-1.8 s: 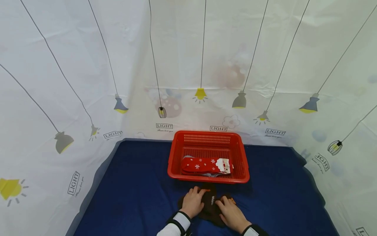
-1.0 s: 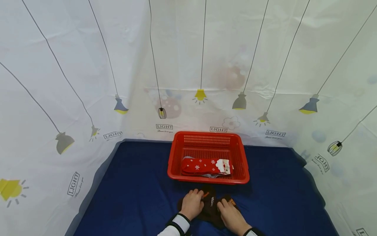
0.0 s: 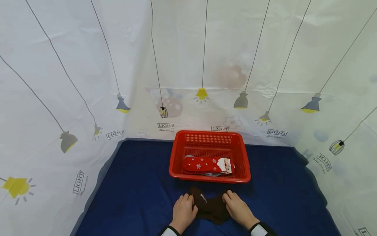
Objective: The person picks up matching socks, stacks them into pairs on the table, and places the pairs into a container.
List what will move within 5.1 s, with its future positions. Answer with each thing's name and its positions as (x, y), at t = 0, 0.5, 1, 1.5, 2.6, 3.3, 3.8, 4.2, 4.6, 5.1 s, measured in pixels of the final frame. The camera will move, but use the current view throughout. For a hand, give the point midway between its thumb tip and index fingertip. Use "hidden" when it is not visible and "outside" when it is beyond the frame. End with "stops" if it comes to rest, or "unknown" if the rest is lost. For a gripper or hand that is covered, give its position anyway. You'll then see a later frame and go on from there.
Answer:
left hand: (193, 202) (195, 197) (195, 193) (196, 194) (191, 198) (191, 193) (189, 190) (187, 191) stops
right hand: (224, 199) (226, 198) (227, 196) (229, 195) (232, 198) (230, 193) stops

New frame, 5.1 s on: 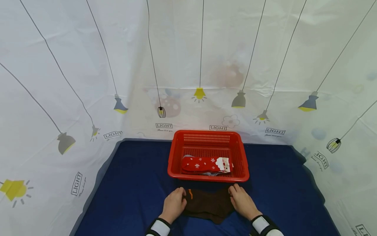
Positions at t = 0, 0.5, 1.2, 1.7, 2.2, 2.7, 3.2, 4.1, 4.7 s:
pair of dark brown socks: (209, 205) (207, 205) (206, 206) (206, 206) (208, 203) (208, 204) (207, 203) (207, 200) (207, 194)
left hand: (185, 194) (182, 198) (181, 199) (181, 196) (183, 192) (185, 194) (185, 197) (183, 193) (182, 186)

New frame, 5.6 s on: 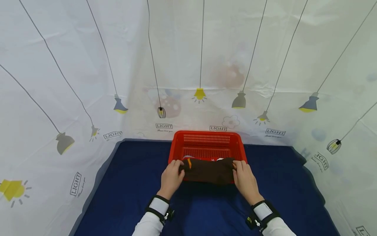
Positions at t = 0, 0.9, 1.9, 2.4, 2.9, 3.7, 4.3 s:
pair of dark brown socks: (208, 171) (210, 161) (207, 160) (207, 162) stops
left hand: (184, 165) (190, 153) (188, 152) (188, 154) (188, 153) (187, 158) (188, 160)
right hand: (232, 164) (230, 154) (226, 151) (224, 152) (226, 152) (228, 164) (223, 159)

